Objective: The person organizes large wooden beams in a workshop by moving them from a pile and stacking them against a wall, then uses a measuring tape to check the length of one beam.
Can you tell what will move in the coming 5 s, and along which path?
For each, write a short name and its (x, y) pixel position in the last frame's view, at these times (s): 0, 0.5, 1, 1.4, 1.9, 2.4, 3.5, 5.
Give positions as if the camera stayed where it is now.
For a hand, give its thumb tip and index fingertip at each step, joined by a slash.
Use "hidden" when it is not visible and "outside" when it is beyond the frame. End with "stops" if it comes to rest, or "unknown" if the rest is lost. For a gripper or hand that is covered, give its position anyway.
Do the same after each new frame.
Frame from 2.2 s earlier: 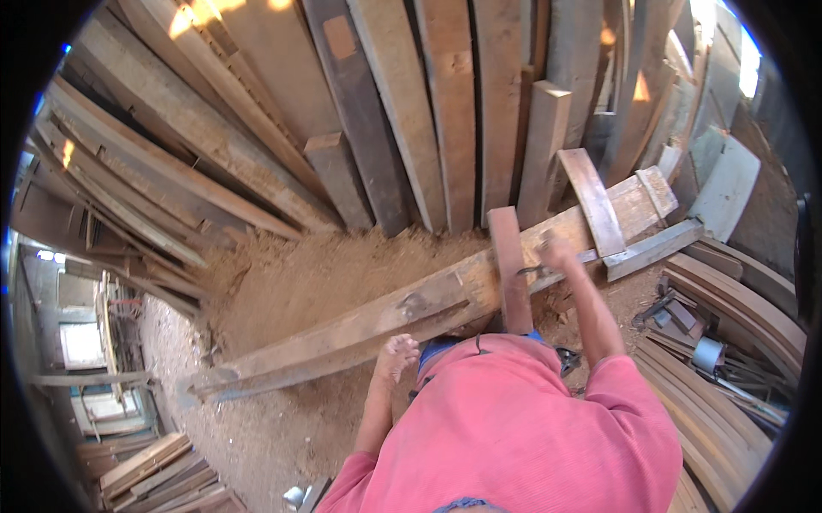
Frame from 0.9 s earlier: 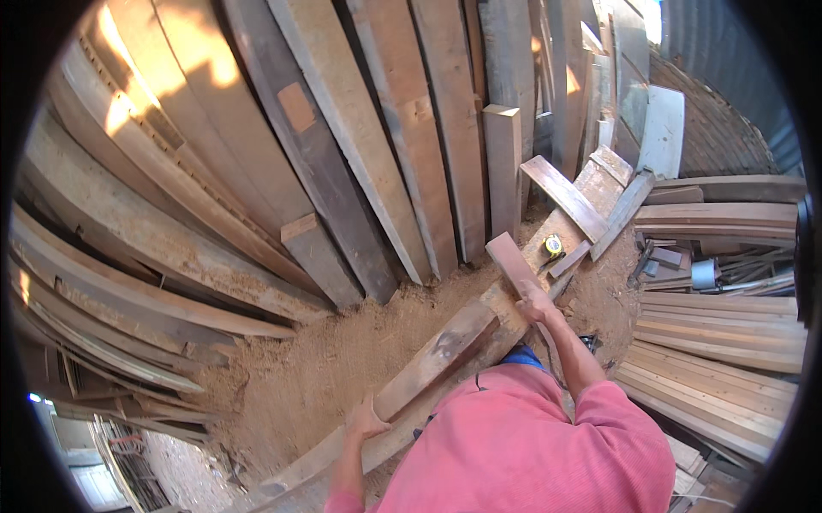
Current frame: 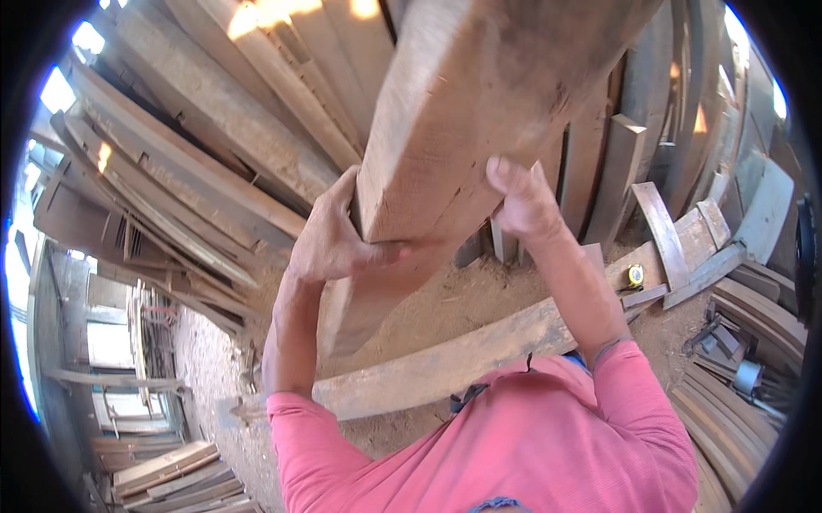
large brown wooden beam: (443, 167) (330, 161) (392, 93) (511, 90) (528, 82) (582, 81) (602, 89) (429, 149)
tall wide brown plank: (550, 160) (550, 160) (550, 160) (550, 160) (550, 160) (550, 160) (550, 160) (597, 42)
left hand: (403, 258)/(384, 181) (390, 266)/(381, 212) (396, 191)/(407, 141) (554, 135)/(468, 75) (527, 170)/(514, 145) (478, 364)/(469, 342) (492, 354)/(472, 337) (449, 187)/(436, 166)
right hand: (480, 171)/(450, 121) (367, 245)/(393, 135) (420, 135)/(470, 45) (551, 118)/(562, 87) (563, 158)/(598, 111) (609, 111)/(623, 111) (615, 59)/(621, 61) (569, 36)/(607, 19)

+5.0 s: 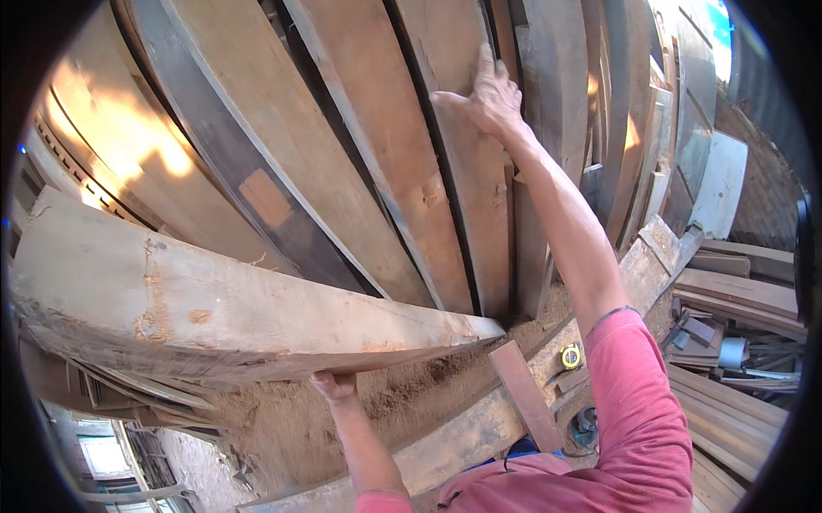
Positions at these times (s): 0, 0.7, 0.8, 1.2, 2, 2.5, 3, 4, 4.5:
large brown wooden beam: (289, 327) (319, 276) (312, 270) (321, 257) (316, 260) (302, 270) (322, 263) (480, 182) (480, 182)
tall wide brown plank: (465, 128) (486, 87) (491, 90) (515, 106) (529, 108) (543, 104) (471, 115) hidden hidden
left hand: (315, 377)/(306, 334) (330, 333)/(321, 295) (330, 327)/(318, 289) (345, 325)/(324, 280) (345, 330)/(323, 286) (346, 338)/(326, 294) (355, 332)/(335, 286) (469, 348)/(444, 322) (477, 443)/(449, 415)
right hand: (438, 100)/(492, 50) (463, 139)/(535, 74) (468, 149)/(546, 82) (487, 181)/(576, 115) (499, 189)/(590, 126) (510, 178)/(598, 125) (486, 272)/(497, 242) (584, 375)/(590, 362) (565, 404)/(569, 400)

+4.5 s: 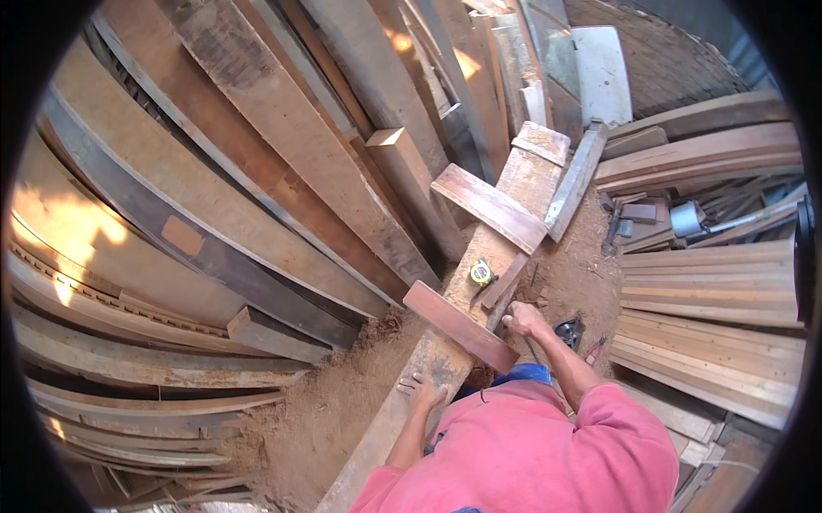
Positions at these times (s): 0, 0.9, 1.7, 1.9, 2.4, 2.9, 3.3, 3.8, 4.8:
short gray notched beam: (577, 182) (577, 182) (577, 182) (577, 182) (584, 185) (592, 188) (585, 242) (569, 265) (561, 295)
short wide wooden board: (489, 208) (489, 208) (480, 224) (480, 226) (486, 214) (489, 215) (495, 207) stops
left hand: (447, 390)/(411, 374) (438, 364)/(421, 356) (471, 235)/(459, 242) (459, 234)/(455, 245) (463, 222)/(462, 230) (477, 223)/(466, 232) (493, 234)/(476, 229) (546, 300)/(559, 310) (493, 351)/(493, 327)
right hand: (506, 321)/(511, 316) (535, 293)/(548, 283) (571, 247)/(585, 252) (559, 232)/(574, 234) (546, 226)/(570, 233) (597, 232)/(592, 235) (588, 277)/(563, 282) (581, 285)/(572, 303) (580, 293)/(568, 287)

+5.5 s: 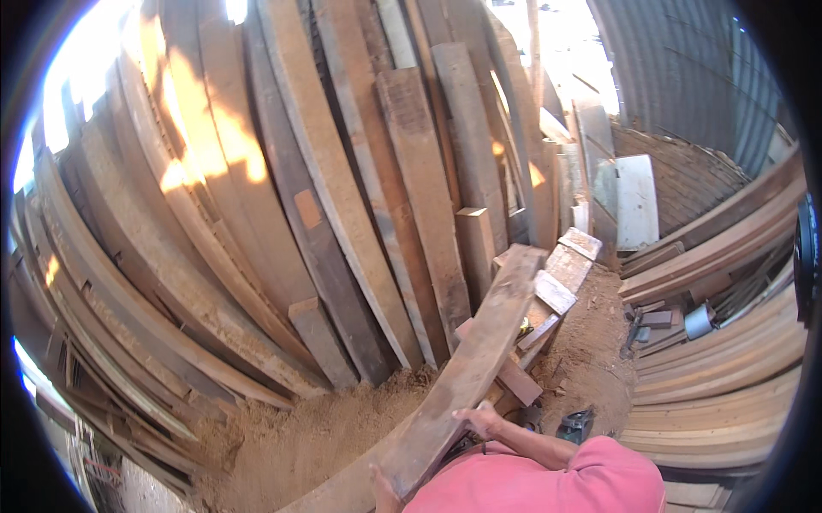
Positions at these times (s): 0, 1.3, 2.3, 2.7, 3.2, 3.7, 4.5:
short gray notched beam: (469, 372) (436, 399) (434, 406) (433, 401) (436, 408) (438, 402) (433, 423)
yellow tape measure: (524, 324) (524, 324) (553, 309) (514, 362) (507, 358) (507, 357) (528, 394)
left hand: (372, 465)/(388, 459) (451, 420)/(421, 387) (450, 405)/(446, 361) (447, 398)/(446, 359) (442, 401)/(441, 365) (441, 393)/(440, 364) (490, 403)/(480, 364)
right hand: (455, 415)/(456, 405) (524, 349)/(530, 333) (554, 309)/(550, 305) (511, 369)/(504, 352) (508, 367)/(502, 355) (507, 365)/(495, 346) (521, 399)/(523, 388)

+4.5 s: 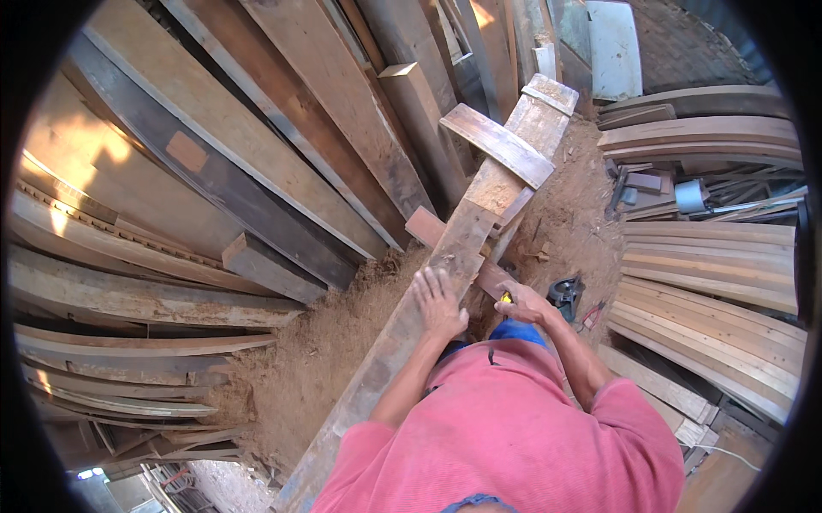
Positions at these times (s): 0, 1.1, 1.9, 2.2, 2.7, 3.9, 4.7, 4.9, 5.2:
short gray notched beam: (411, 327) (429, 320) (429, 320) (429, 320) (429, 320) (420, 313) (403, 311) stops
yellow tape measure: (506, 300) (458, 340) (433, 332) (450, 301) (500, 208) (531, 213) (513, 182) stops
left hand: (464, 310)/(442, 268) (444, 352)/(435, 336) (356, 436)/(356, 435) (350, 431)/(350, 431) (396, 396)/(373, 407) (436, 345)/(397, 306) (408, 325)/(378, 302) (419, 325)/(382, 296) (422, 322)/(378, 303)
right hand: (498, 307)/(499, 288) (449, 340)/(448, 314) (442, 338)/(422, 327) (459, 307)/(438, 297) (511, 218)/(489, 205) (530, 221)/(517, 213) (500, 182)/(508, 169) (505, 184)/(514, 170) (478, 193)/(480, 173)

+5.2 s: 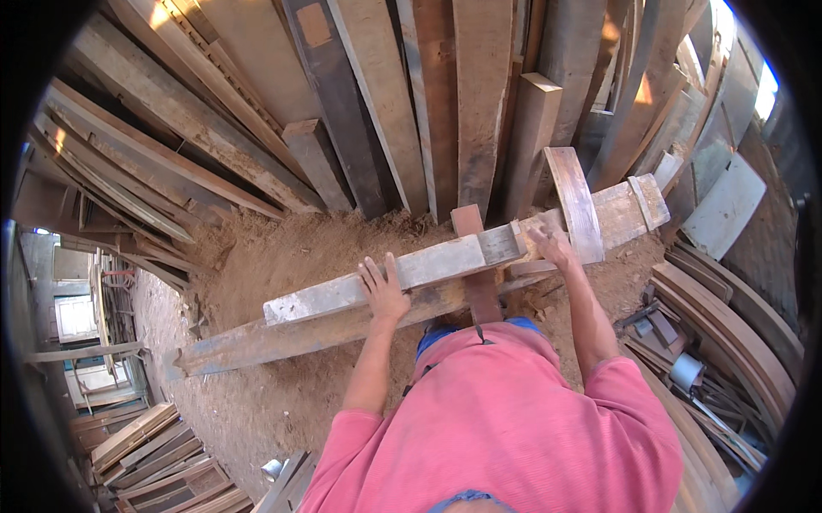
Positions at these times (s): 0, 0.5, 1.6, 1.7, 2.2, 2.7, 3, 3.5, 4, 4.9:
short gray notched beam: (401, 273) (396, 276) (437, 252) (468, 233) (653, 214) (630, 57) (584, 62) (530, 139) stops
small dark wooden stick: (530, 268) (530, 268) (530, 268) (530, 268) (530, 268) (530, 268) (530, 268) (530, 268) (530, 268) (580, 261)
left hand: (409, 294)/(386, 254) (331, 319)/(341, 323) (314, 266)/(323, 250) (327, 236)/(342, 218) (485, 177)/(502, 183) (488, 259)/(472, 219) (489, 288)/(474, 246) (490, 291)/(474, 247) (487, 289)/(472, 244) (472, 306)/(449, 281)
right hand: (530, 231)/(545, 216) (504, 252)/(521, 246) (598, 265)/(583, 245) (643, 278)/(629, 239) unknown

